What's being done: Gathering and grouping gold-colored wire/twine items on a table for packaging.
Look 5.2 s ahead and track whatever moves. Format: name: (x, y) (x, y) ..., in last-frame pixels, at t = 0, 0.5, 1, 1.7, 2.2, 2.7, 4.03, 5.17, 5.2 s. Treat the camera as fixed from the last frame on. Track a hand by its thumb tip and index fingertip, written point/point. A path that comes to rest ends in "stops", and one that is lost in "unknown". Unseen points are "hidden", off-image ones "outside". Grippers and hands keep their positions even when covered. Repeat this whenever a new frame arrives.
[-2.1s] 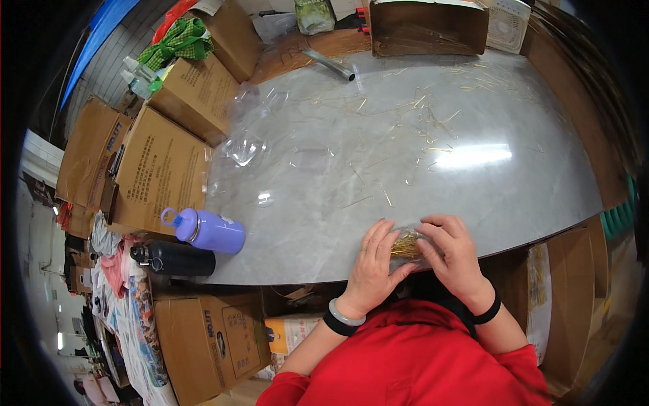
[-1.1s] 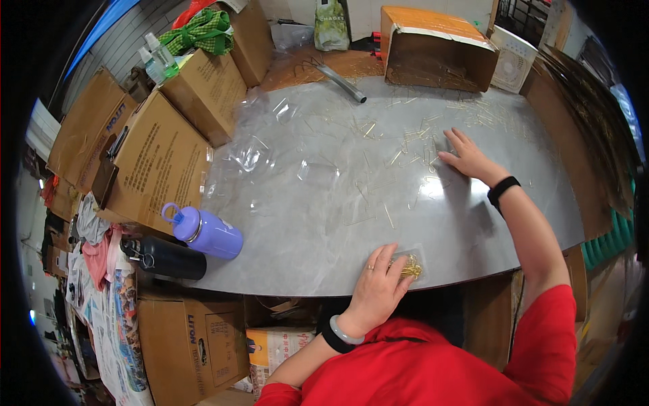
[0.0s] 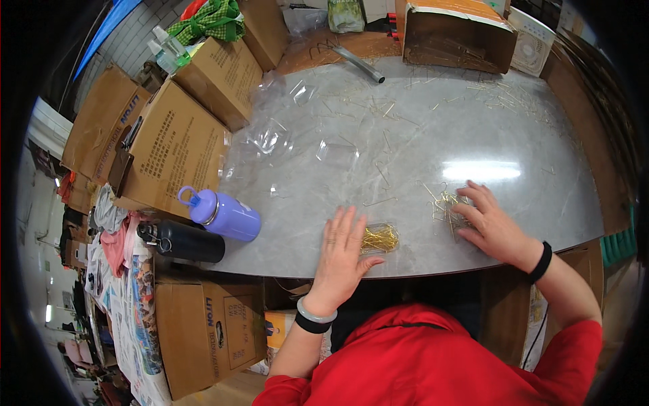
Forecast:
clear plastic box of gold pins: (379, 239) (376, 197) stops
small bunch of gold pins: (447, 207) (435, 218) (445, 237) (430, 240) (442, 239) (433, 244) (444, 242) (428, 243) (430, 241)
left hand: (375, 253)/(364, 222) (406, 262)/(397, 235) (424, 254)/(418, 208) (402, 265)/(399, 227) (417, 258)/(416, 228) (411, 254)/(420, 217) (417, 260)/(424, 224) (406, 256)/(407, 232) (410, 256)/(411, 233)
right hand: (459, 241)/(451, 216) (455, 243)/(446, 225) (459, 248)/(455, 233) (440, 264)/(435, 224) (437, 262)/(445, 230) (423, 254)/(427, 229) (438, 254)/(436, 230) (430, 258)/(426, 234) (429, 258)/(424, 234)

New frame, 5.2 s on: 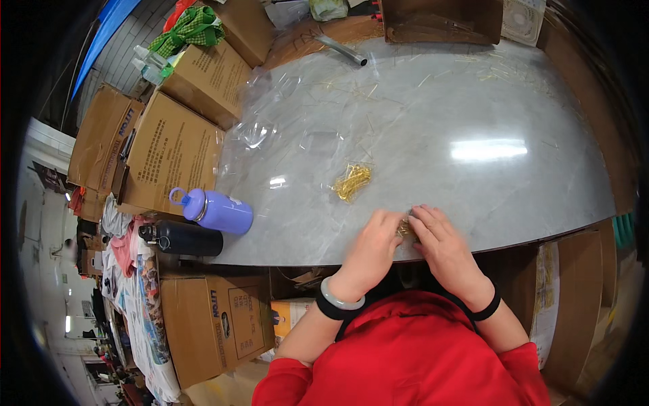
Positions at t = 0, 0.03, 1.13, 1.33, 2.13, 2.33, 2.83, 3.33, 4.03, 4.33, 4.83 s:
clear plastic box of gold pins: (351, 182) (351, 182) (351, 182) (351, 182) (351, 182) (351, 182) (351, 182) (351, 182) (355, 197) (380, 279) (403, 284)
small bunch of gold pins: (405, 227) (405, 226) (423, 230) (423, 229) (402, 236) (401, 233) (420, 233) (410, 231) (414, 227) (415, 217) (398, 254)
left hand: (397, 242)/(397, 217) (401, 241)/(401, 217) (411, 242)/(419, 215) (408, 242)/(416, 213) (387, 250)/(378, 226) (396, 242)/(392, 225) (402, 243)/(411, 212) (395, 244)/(399, 214) (334, 201)/(339, 210) (359, 276)/(363, 282) (385, 277)/(388, 285)
right hand: (421, 242)/(414, 217) (421, 242)/(413, 218) (433, 242)/(426, 201) (437, 243)/(423, 209) (423, 243)/(416, 224) (424, 242)/(415, 224) (433, 247)/(432, 213) (423, 242)/(416, 225) (435, 234)/(431, 222) (435, 224)/(431, 214) (426, 258)/(414, 246)

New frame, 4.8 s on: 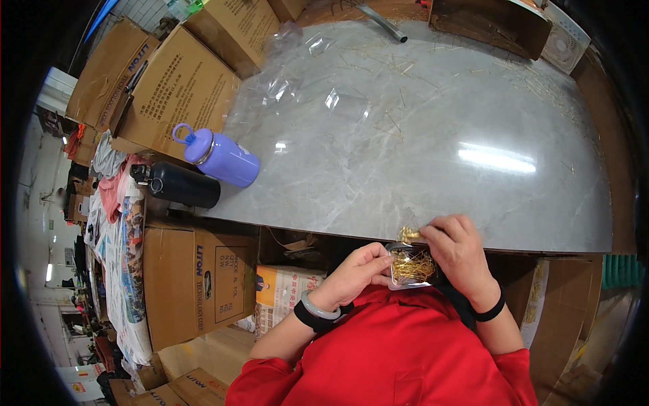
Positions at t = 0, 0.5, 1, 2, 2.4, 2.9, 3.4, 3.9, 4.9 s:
clear plastic box of gold pins: (411, 267) (406, 267) (411, 222) (424, 217) (424, 216) (420, 213) (411, 211) (415, 216) (422, 212)
left hand: (390, 256)/(391, 265) (384, 261)/(386, 267) (387, 212)/(383, 195) (408, 228)/(411, 203) (409, 226)/(411, 199) (411, 228)/(410, 196) (396, 241)/(393, 175) (406, 238)/(404, 186) (403, 248)/(402, 182)
right hand: (435, 244)/(427, 229) (429, 265)/(419, 252) (435, 221)/(423, 205) (437, 211)/(438, 196) (422, 238)/(435, 207) (419, 220)/(428, 195) (398, 244)/(411, 192) (419, 234)/(420, 201) (421, 232)/(420, 198)

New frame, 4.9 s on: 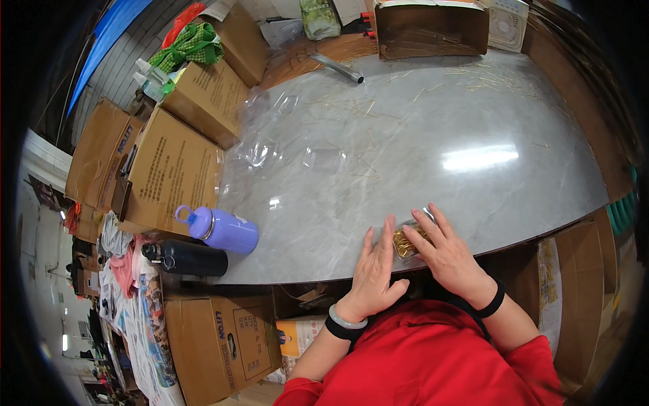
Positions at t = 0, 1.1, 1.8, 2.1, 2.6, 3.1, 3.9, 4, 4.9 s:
clear plastic box of gold pins: (410, 241) (585, 177) stops
large pile of gold pins: (487, 77) (487, 77) (487, 77) (487, 77) (487, 77) (476, 88) (441, 114) stops
left hand: (403, 276)/(385, 219) (398, 264)/(387, 224) (399, 264)/(392, 227) (400, 269)/(391, 229) (398, 273)/(391, 239) (395, 280)/(394, 252) (402, 285)/(397, 256) (403, 286)/(399, 258) (408, 272)/(403, 245)
right hand: (417, 258)/(407, 228) (579, 187)/(586, 174) (509, 155)/(512, 136) (563, 125)/(569, 136) (504, 130)/(509, 120) (505, 89)/(518, 88) (472, 70)/(488, 64) (462, 73)/(481, 65) (389, 71)/(392, 61)

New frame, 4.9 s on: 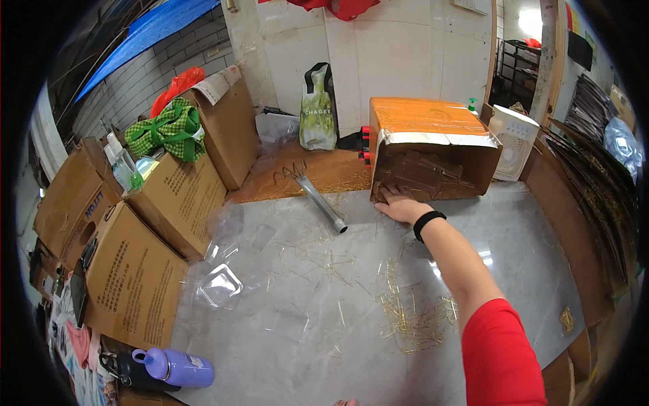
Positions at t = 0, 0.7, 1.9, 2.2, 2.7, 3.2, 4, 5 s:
large pile of gold pins: (414, 317) (414, 317) (414, 317) (408, 308) (394, 318) (382, 348) (384, 330) (384, 330)
small bunch of gold pins: hidden hidden hidden hidden hidden hidden (400, 373) (374, 389)
left hand: outside outside outside outside/(361, 404) outside/(362, 398) outside/(364, 395) outside outside/(365, 392)
right hand: (378, 207)/(384, 191) (436, 190)/(440, 181) (396, 220)/(394, 204) (385, 288)/(382, 259) (393, 371)/(384, 338) outside/(377, 381) outside/(399, 390) (390, 362)/(365, 354)

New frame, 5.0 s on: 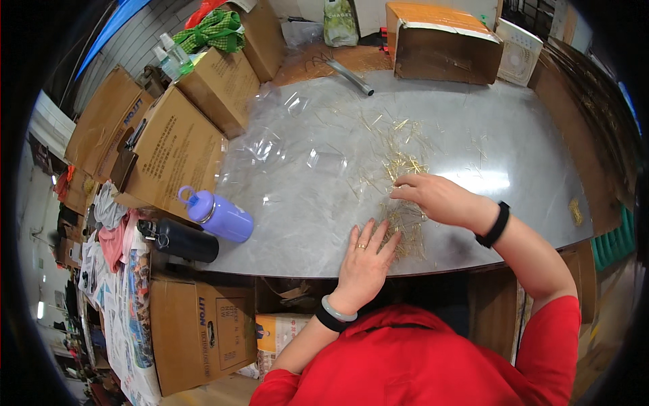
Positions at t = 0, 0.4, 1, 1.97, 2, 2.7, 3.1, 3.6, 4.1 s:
large pile of gold pins: (404, 157) (392, 150) (403, 148) (404, 152) (403, 148) (406, 139) stops
right hand: (419, 199)/(397, 189) (393, 199)/(378, 186) (411, 204)/(409, 179) (409, 185)/(391, 173) (410, 176)/(392, 163) (401, 196)/(390, 186) (423, 181)/(424, 158) (426, 253)/(413, 238) (411, 185)/(400, 177)

